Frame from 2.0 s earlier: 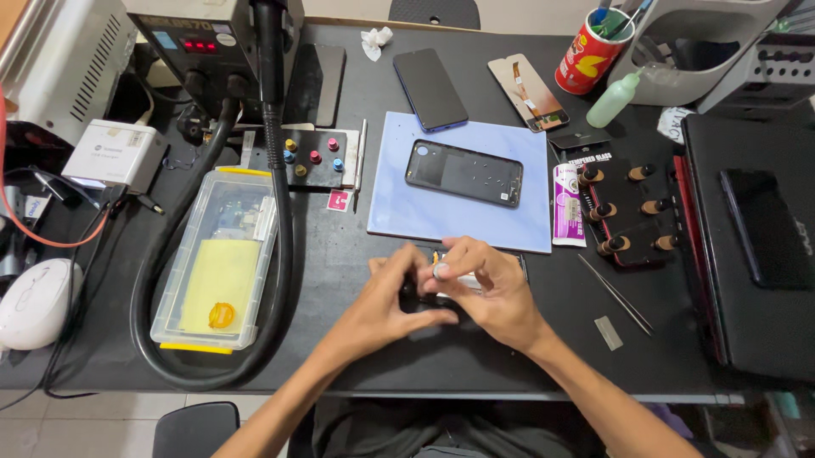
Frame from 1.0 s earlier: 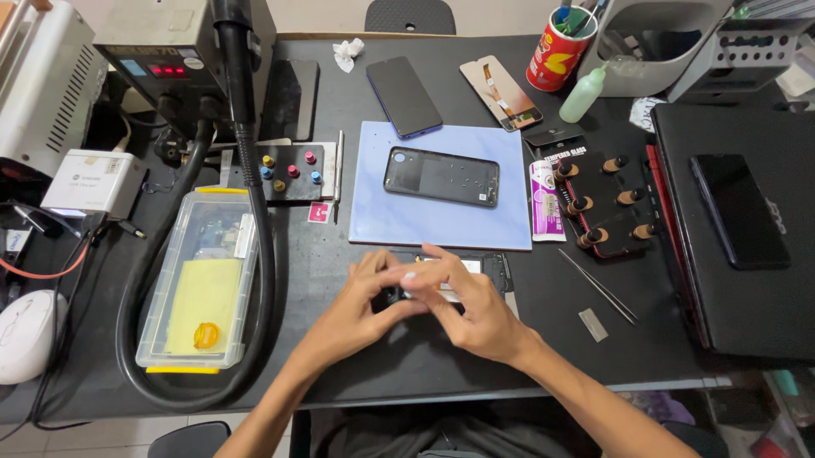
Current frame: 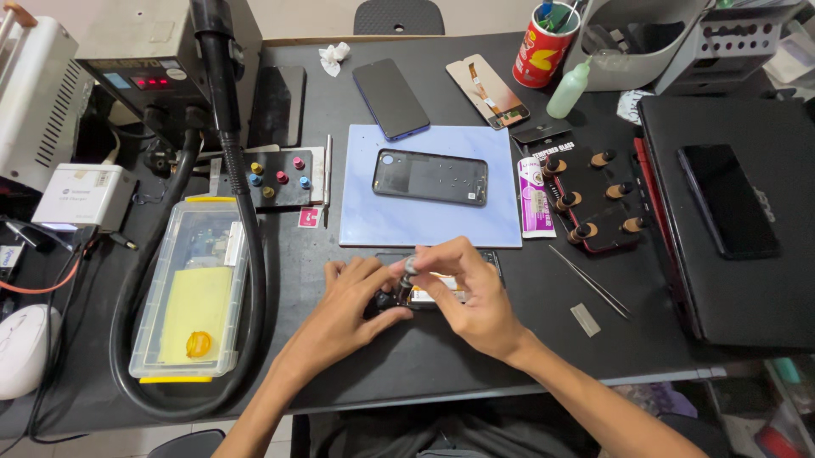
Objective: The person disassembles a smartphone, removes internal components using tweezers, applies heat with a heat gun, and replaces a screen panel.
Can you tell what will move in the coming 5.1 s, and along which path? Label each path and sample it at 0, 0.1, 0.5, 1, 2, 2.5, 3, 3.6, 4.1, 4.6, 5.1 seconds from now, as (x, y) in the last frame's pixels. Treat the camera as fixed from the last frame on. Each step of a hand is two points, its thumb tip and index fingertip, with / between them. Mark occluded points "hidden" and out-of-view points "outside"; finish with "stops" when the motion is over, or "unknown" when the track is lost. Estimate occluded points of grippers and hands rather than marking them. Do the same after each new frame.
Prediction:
opened smartphone with exposed battery: (433, 284) (431, 283) (438, 278) (438, 278) (456, 287) (418, 299) (410, 283) (419, 279) (425, 274) (431, 281) (433, 288)
precision screwdriver: (406, 280) (414, 271) (554, 277) (554, 263) (552, 284) (549, 291) stops
small black plastic cover plate: hidden hidden (488, 279) (488, 279) (490, 289) (429, 233) (412, 234) (429, 247) (439, 249) (454, 258) (422, 310)
left hand: (407, 319)/(400, 277) (411, 304)/(398, 294) (445, 197)/(429, 197) (453, 205)/(439, 183) (460, 297)/(455, 268) (420, 262)/(438, 247) (421, 274)/(437, 256) (436, 288)/(445, 257) (435, 296)/(444, 258) (446, 298)/(419, 282) (446, 301)/(430, 277)
right hand: (420, 279)/(422, 265) (430, 271)/(435, 256) (537, 248)/(547, 232) (534, 265)/(535, 247) (525, 285)/(524, 270) (515, 235)/(503, 216) (456, 239)/(440, 222) (459, 245)/(441, 240) (461, 242)/(446, 239) (475, 248)/(455, 250) (472, 260)/(457, 251)

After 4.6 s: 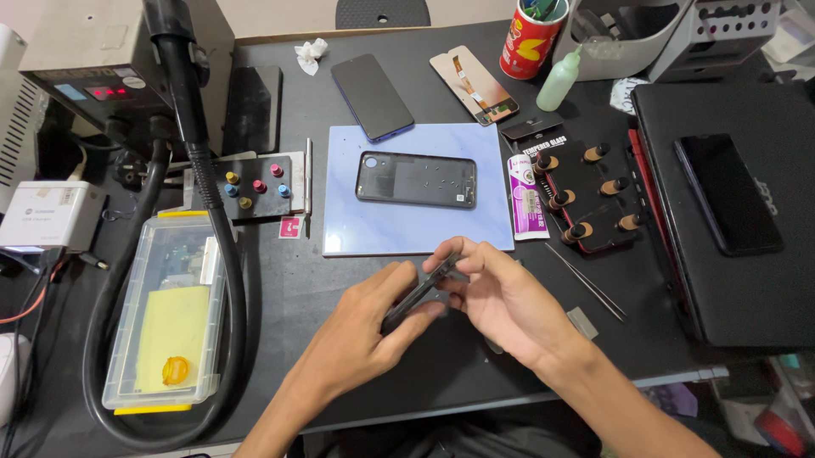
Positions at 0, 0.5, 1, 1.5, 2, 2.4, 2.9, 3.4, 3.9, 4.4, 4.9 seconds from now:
opened smartphone with exposed battery: (419, 295) (422, 300) (366, 286) (385, 299) (405, 305) (398, 323) (405, 328) (410, 318) (418, 324) (400, 305) (332, 284)
small black plastic cover plate: (443, 270) (410, 326) (373, 388) stops
small blue circuit board: hidden hidden (388, 233) (405, 244) (424, 263) (422, 261) (432, 270) (433, 271) (438, 280) (441, 259) (448, 302)
left hand: (435, 314)/(407, 298) (436, 316)/(418, 290) (390, 270)/(393, 239) (399, 294)/(416, 265) (418, 312)/(431, 267) (416, 316)/(436, 286) (421, 323)/(440, 298) (424, 319)/(442, 268) (427, 329)/(445, 291) (409, 309)/(425, 262) (337, 272)/(356, 243)
right hand: (464, 259)/(444, 261) (462, 269)/(447, 260) (441, 259)/(438, 218) (426, 273)/(429, 253) (428, 275)/(435, 262) (440, 278)/(448, 265) (449, 277)/(437, 255) (439, 280)/(439, 262) (444, 282)/(453, 268) (452, 269)/(464, 257) (444, 291)/(451, 286)

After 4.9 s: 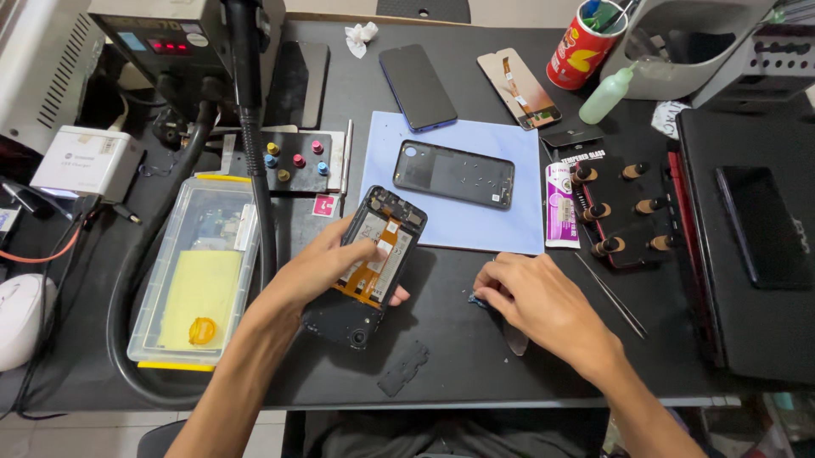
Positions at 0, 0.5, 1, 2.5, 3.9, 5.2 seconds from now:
opened smartphone with exposed battery: (367, 267) (392, 260) (451, 178) (450, 170) stops
small black plastic cover plate: (404, 368) (405, 378) (492, 297) (529, 233) stops
small blue circuit board: (478, 300) (488, 304) (488, 304) (463, 298) (380, 280) (429, 291)
black magnetic board holder plate: (297, 162) (297, 162) (297, 162) (297, 162) (314, 159) (442, 312)
pink magnetic pin: (298, 160) (298, 160) (298, 160) (298, 160) (304, 156) (447, 309)
left hand: (376, 255)/(395, 230) (401, 253)/(398, 219) (470, 168)/(460, 138) (455, 324)/(450, 266) (384, 297)/(373, 250) (434, 272)/(418, 277)
right hand: (477, 288)/(484, 285) (417, 394)/(401, 366) (501, 304)/(498, 293) (469, 288)/(464, 286) (317, 198)/(318, 133) (454, 321)/(450, 262)

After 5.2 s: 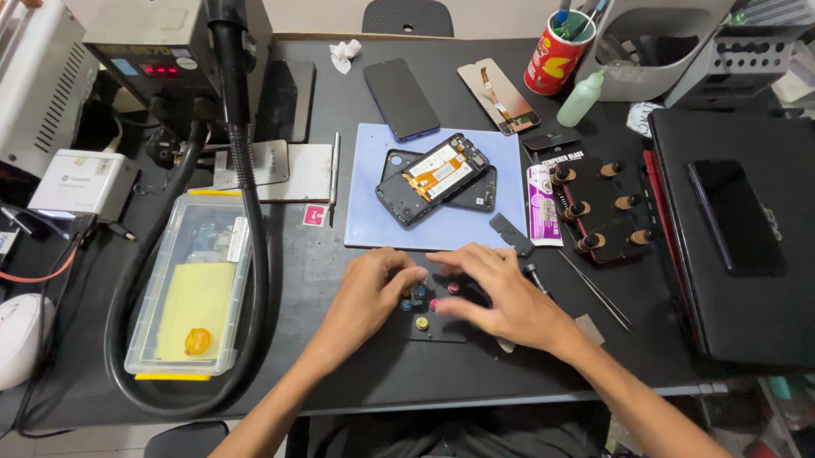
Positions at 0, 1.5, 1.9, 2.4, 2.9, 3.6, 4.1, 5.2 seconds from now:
left hand: (421, 271)/(407, 277) (412, 311)/(412, 268) stops
right hand: (441, 316)/(435, 260) (429, 279)/(430, 274) (429, 281)/(430, 278) (429, 282)/(428, 276) (448, 310)/(447, 293) (441, 311)/(443, 298) (435, 308)/(437, 299) (465, 294)/(456, 269)

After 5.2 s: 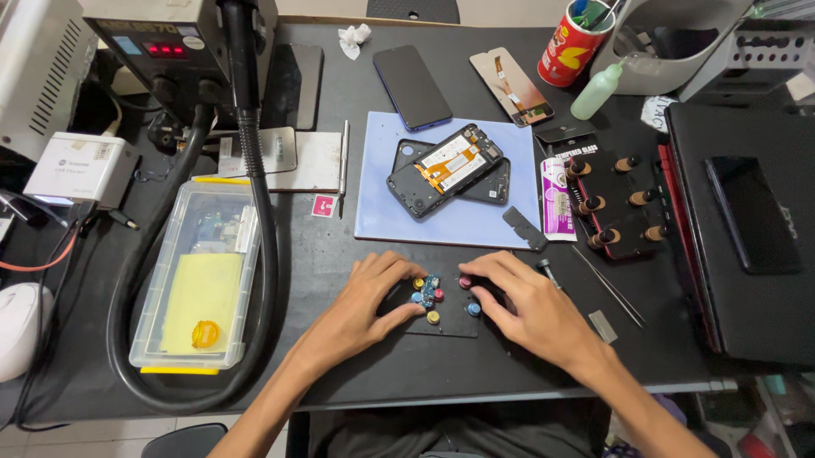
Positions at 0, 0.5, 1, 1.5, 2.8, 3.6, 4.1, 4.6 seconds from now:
blue magnetic pin: (474, 308) (474, 308) (474, 308) (472, 308) (429, 266) (431, 272) (428, 263) (428, 263)
left hand: (423, 313)/(422, 278) (423, 313)/(420, 279) (422, 313)/(421, 279) (420, 313)/(420, 279) (421, 314)/(421, 277) (422, 315)/(420, 279) (415, 307)/(417, 273) (353, 252)/(348, 237)
right hand: (477, 294)/(468, 269) (471, 291)/(467, 278) (475, 290)/(466, 275) (473, 325)/(473, 299) (444, 269)/(432, 256) (453, 276)/(435, 265) (428, 246)/(425, 236) (296, 99)/(222, 94)

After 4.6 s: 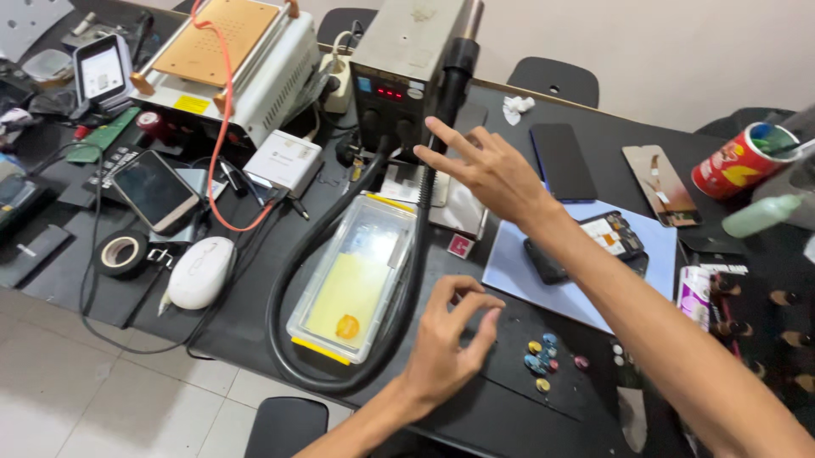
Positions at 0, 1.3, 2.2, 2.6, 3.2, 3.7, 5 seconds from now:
black hot air gun with hose: (452, 92) (583, 307) (559, 309) (564, 322) (561, 310) (568, 311) (577, 319)
metal tweezers: hidden hidden hidden hidden (809, 131) outside (631, 408)
left hand: (493, 317)/(494, 303) (624, 334)/(611, 231) (606, 321)/(588, 275) (606, 327)/(586, 280) (585, 314)/(561, 274) (597, 319)/(581, 277) (617, 339)/(606, 315)
right hand: (472, 163)/(418, 147) (602, 309)/(591, 247) (766, 437)/(775, 420) (807, 206)/outside (811, 120)/(812, 122) outside (628, 413)/(615, 399)

